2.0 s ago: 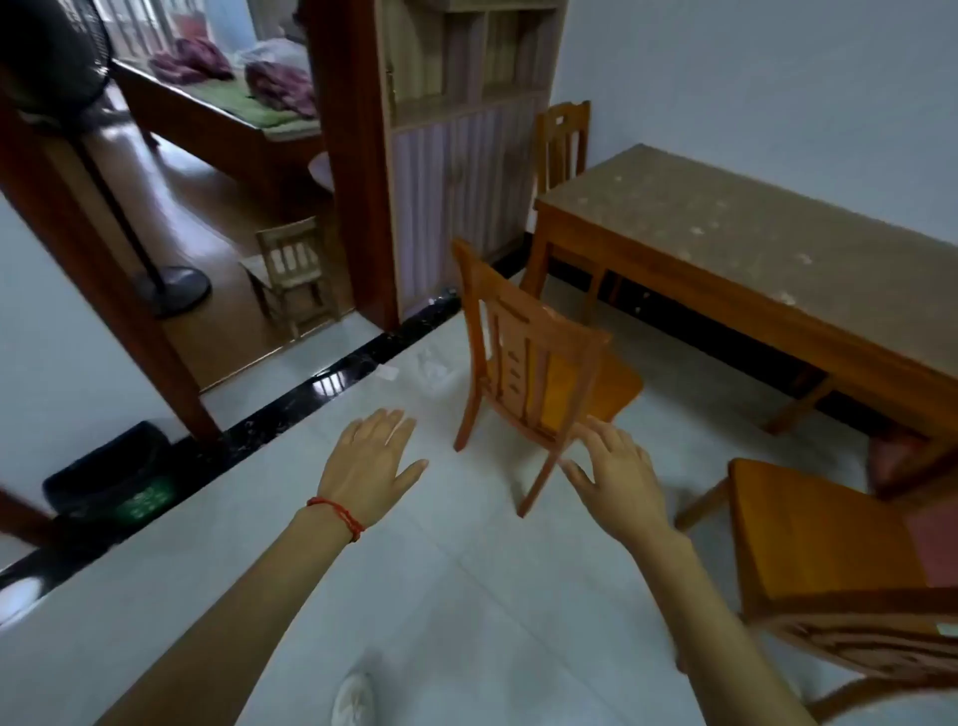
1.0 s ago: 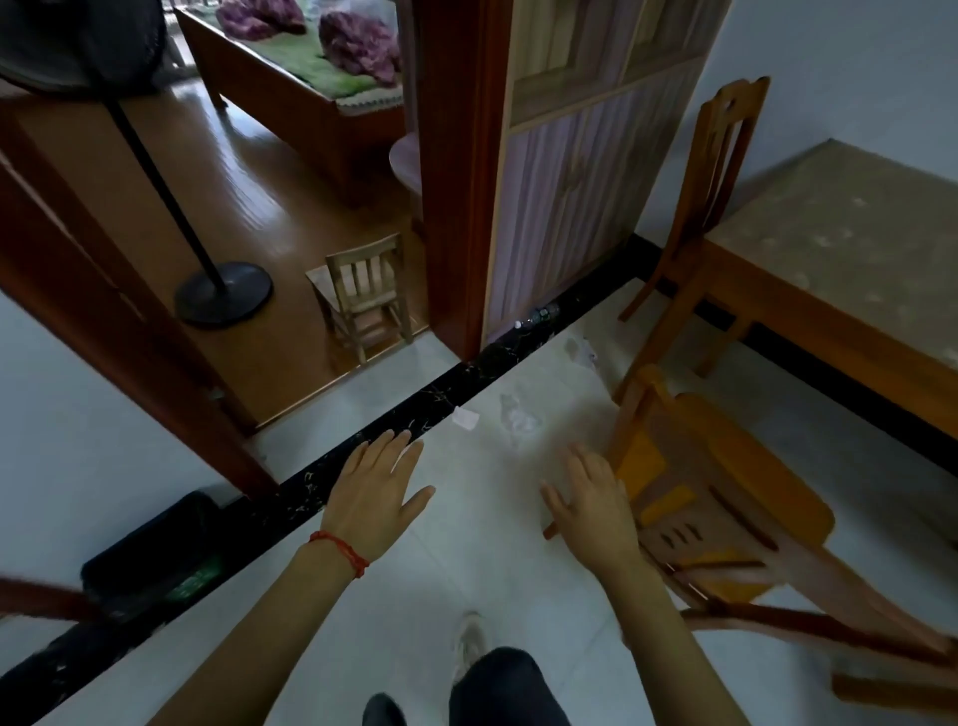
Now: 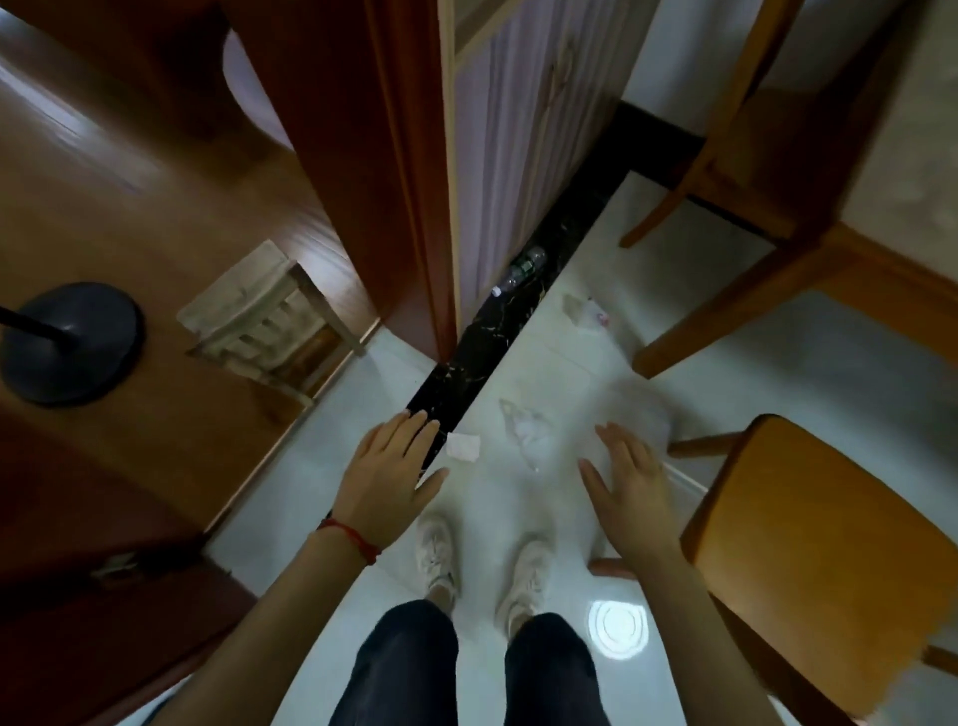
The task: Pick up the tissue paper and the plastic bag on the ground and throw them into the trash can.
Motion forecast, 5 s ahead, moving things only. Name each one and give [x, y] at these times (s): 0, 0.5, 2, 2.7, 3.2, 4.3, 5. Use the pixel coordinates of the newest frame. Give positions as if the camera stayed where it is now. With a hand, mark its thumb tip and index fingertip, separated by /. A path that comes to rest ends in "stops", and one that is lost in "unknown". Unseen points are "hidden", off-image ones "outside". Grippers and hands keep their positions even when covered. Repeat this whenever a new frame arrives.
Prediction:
white tissue paper: [463, 446] [463, 446] [470, 446] [466, 441] [472, 420] [412, 414] [368, 679]
clear plastic bag: [527, 430] [527, 430] [518, 435] [516, 438] [516, 428] [553, 440] [541, 601]
left hand: [450, 458]/[426, 435] [467, 423]/[457, 404] [464, 452]/[460, 432] [462, 436]/[460, 434] [466, 425]/[463, 422] [397, 421]/[387, 431] [360, 694]/[347, 711]
right hand: [583, 462]/[599, 429] [552, 417]/[561, 404] [508, 417]/[508, 415] [504, 418]/[504, 418] [516, 417]/[518, 416] [557, 405]/[561, 398] [523, 564]/[522, 553]

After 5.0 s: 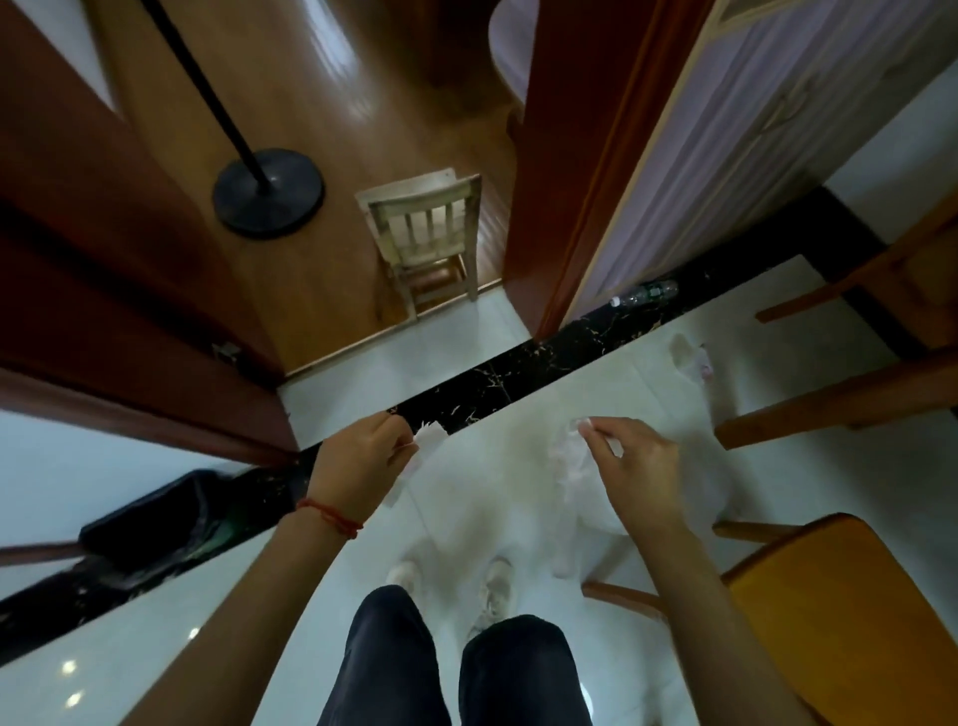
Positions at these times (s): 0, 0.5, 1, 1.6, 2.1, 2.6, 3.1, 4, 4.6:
white tissue paper: [422, 445] [181, 631] outside outside outside outside outside [32, 555] [41, 547]
clear plastic bag: [581, 479] [403, 592] outside outside outside outside [12, 580] hidden hidden
left hand: [406, 460]/[397, 455] [184, 618]/[163, 631] outside outside outside outside outside [38, 558]/[23, 562] [27, 590]/[16, 562]
right hand: [587, 428]/[589, 420] [414, 540]/[418, 533] outside/[199, 719] outside outside outside [16, 551]/[22, 545] [87, 554]/[98, 532] [60, 560]/[82, 536]

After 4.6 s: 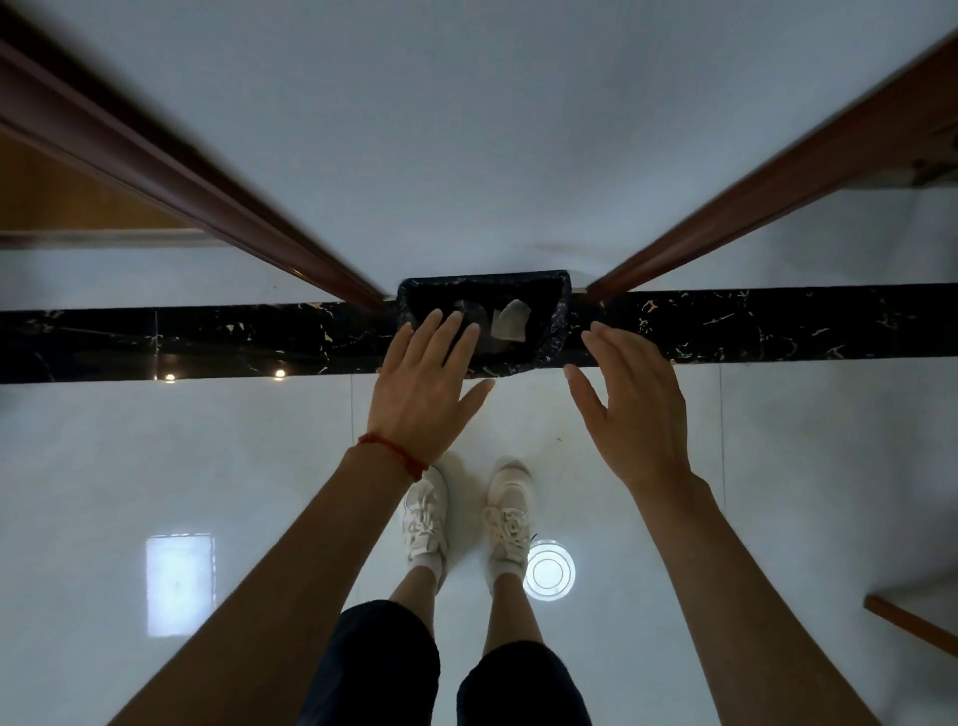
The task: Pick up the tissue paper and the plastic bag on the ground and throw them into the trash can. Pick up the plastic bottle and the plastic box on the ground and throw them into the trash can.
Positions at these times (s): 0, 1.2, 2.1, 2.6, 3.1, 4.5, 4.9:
right hand: [571, 365]/[589, 337] outside unknown

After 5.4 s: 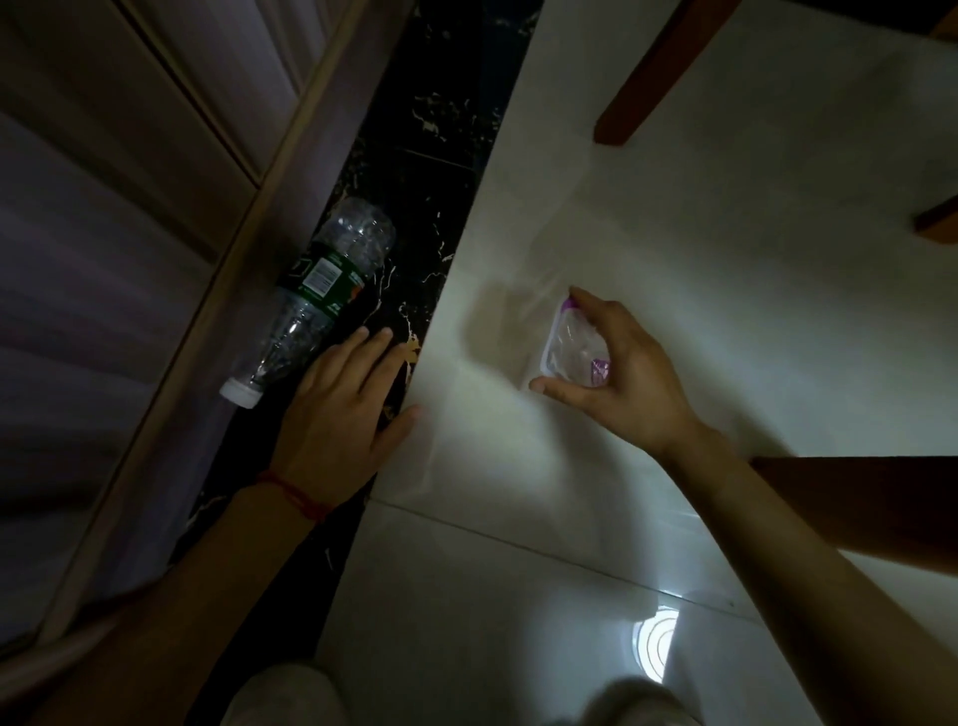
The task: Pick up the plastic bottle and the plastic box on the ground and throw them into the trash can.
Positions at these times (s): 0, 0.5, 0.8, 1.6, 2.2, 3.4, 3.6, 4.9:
plastic bottle with green label: [316, 295] [348, 262] [381, 285] [431, 332] [360, 332] hidden hidden hidden
clear plastic box with purple label: [573, 349] [548, 303] [560, 310] [605, 343] [824, 369] hidden hidden hidden
left hand: [427, 393]/[398, 351] [368, 294]/[335, 245] [384, 307]/[363, 242] [441, 354]/[417, 296] [371, 387]/[306, 230] unknown
right hand: [530, 378]/[568, 285] [504, 327]/[550, 235] [517, 336]/[562, 249] [553, 352]/[615, 282] [765, 367]/[869, 225] unknown

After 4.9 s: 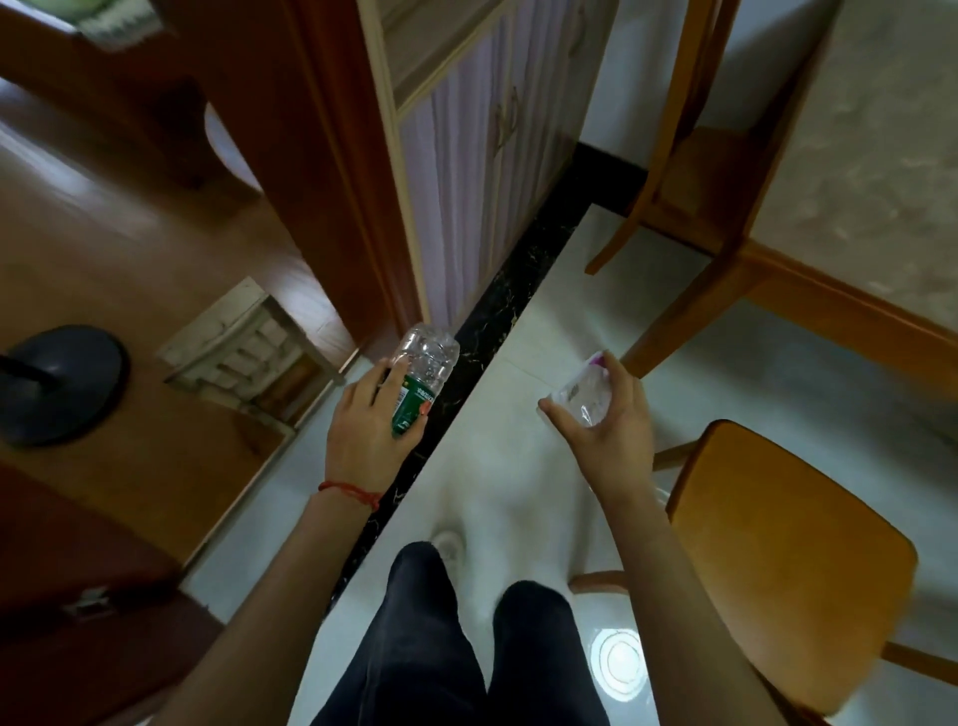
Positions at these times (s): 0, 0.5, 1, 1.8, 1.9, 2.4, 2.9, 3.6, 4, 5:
plastic bottle with green label: [418, 385] [374, 564] outside outside outside outside outside outside outside hidden
clear plastic box with purple label: [584, 394] [551, 488] [538, 633] outside outside outside outside outside outside outside
left hand: [420, 418]/[401, 369] [388, 608]/[350, 565] outside outside outside outside outside outside outside outside
right hand: [540, 396]/[598, 350] [518, 559]/[567, 479] outside/[545, 692] outside outside outside outside outside outside outside

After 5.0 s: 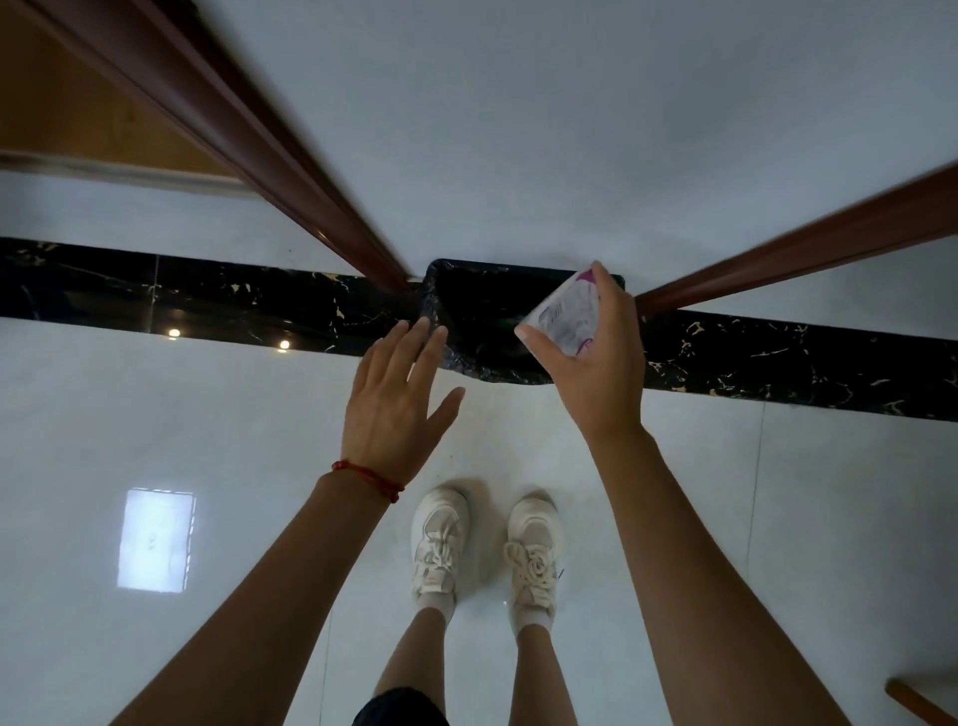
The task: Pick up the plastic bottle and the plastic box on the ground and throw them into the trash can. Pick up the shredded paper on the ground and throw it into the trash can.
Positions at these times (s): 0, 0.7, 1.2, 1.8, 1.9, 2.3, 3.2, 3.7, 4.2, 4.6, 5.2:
clear plastic box with purple label: [564, 317] [484, 327] [484, 327] [484, 327] [484, 327] [484, 327] hidden hidden hidden hidden hidden
left hand: [450, 392]/[432, 336] [433, 426]/[406, 356] outside/[370, 527] unknown
right hand: [518, 321]/[593, 266] [546, 401]/[608, 335] [788, 710]/[948, 565] unknown

